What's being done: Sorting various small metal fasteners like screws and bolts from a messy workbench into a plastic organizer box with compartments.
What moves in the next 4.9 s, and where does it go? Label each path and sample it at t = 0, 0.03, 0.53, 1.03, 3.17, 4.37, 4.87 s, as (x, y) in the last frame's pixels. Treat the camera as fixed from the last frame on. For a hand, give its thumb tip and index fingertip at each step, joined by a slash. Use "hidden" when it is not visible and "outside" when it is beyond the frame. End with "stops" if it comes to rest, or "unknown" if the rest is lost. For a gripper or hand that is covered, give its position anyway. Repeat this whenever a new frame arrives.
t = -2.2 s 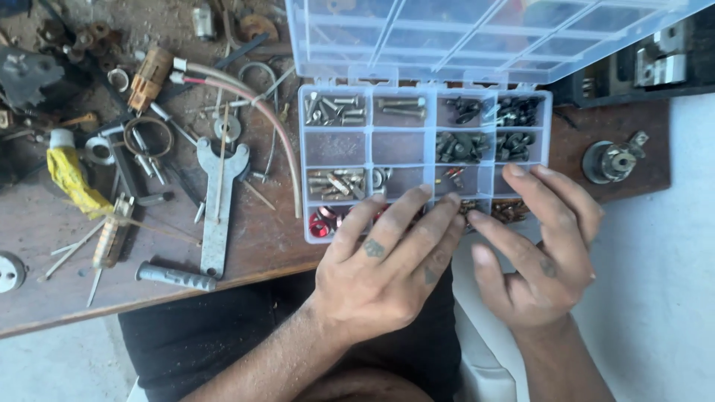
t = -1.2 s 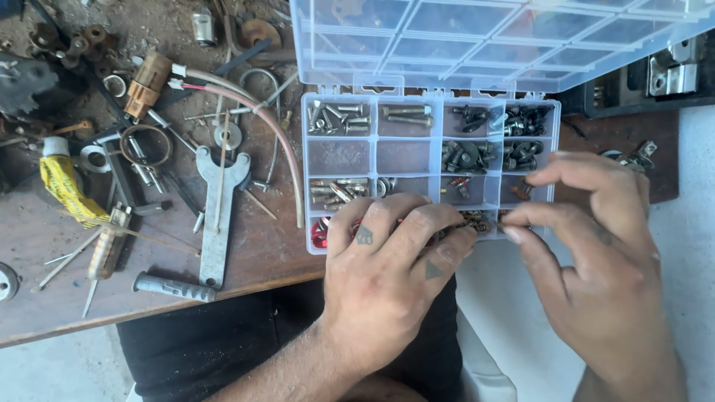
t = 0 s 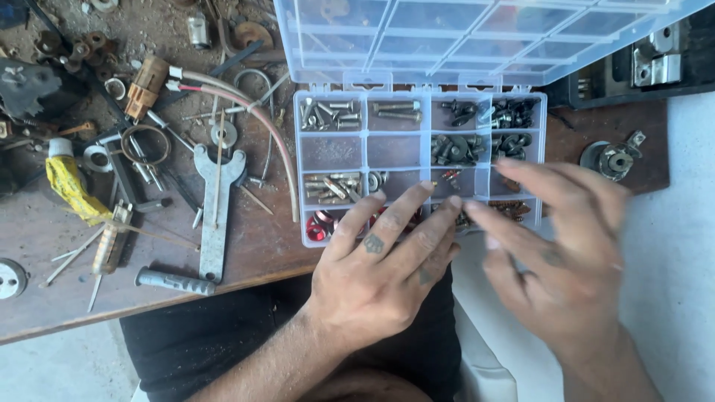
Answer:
small metal screw: hidden hidden hidden hidden hidden outside (284, 99)
left hand: (459, 243)/(459, 226) (460, 241)/(460, 223) (445, 243)/(460, 226) (443, 243)/(453, 229) outside outside (52, 77)/(32, 34)
right hand: (510, 220)/(480, 207) (514, 217)/(473, 205) (480, 203)/(486, 206) (481, 216)/(492, 212) (109, 90)/(63, 54) outside (358, 207)/(358, 207)

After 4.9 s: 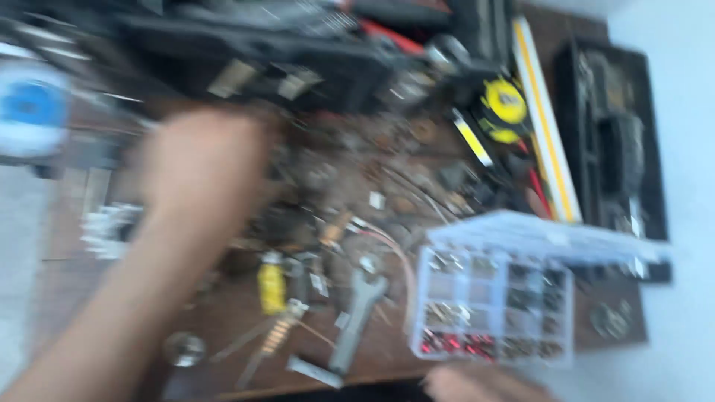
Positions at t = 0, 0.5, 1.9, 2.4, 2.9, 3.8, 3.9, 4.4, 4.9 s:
small metal screw: (410, 222) (522, 338) (519, 337) (519, 340) (502, 339) (516, 344) (513, 342) hidden hidden
left hand: (259, 181)/(255, 153) (492, 364)/(491, 350) (497, 327)/(495, 336) (503, 335)/(497, 344) (502, 351)/(501, 333) (510, 360)/(500, 338) (498, 359)/(503, 339) (536, 378)/(536, 324) (508, 383)/(528, 343)
right hand: (410, 297)/(408, 297) (533, 355)/(533, 338) (528, 347)/(530, 335) (532, 360)/(525, 343) (516, 362)/(508, 339) (522, 351)/(525, 343) (521, 346)/(522, 340) (529, 361)/(543, 319) (534, 373)/(523, 334)

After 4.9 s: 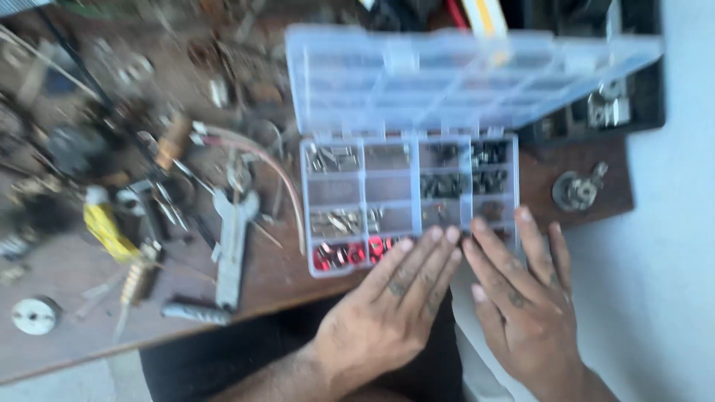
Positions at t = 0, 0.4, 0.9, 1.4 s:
left hand: (431, 303)/(458, 252) (431, 308)/(457, 263) (437, 305)/(452, 273) (141, 202)/(143, 193)
right hand: (479, 284)/(464, 242) (478, 279)/(476, 235) (336, 165)/(311, 112) (175, 23)/(147, 0)

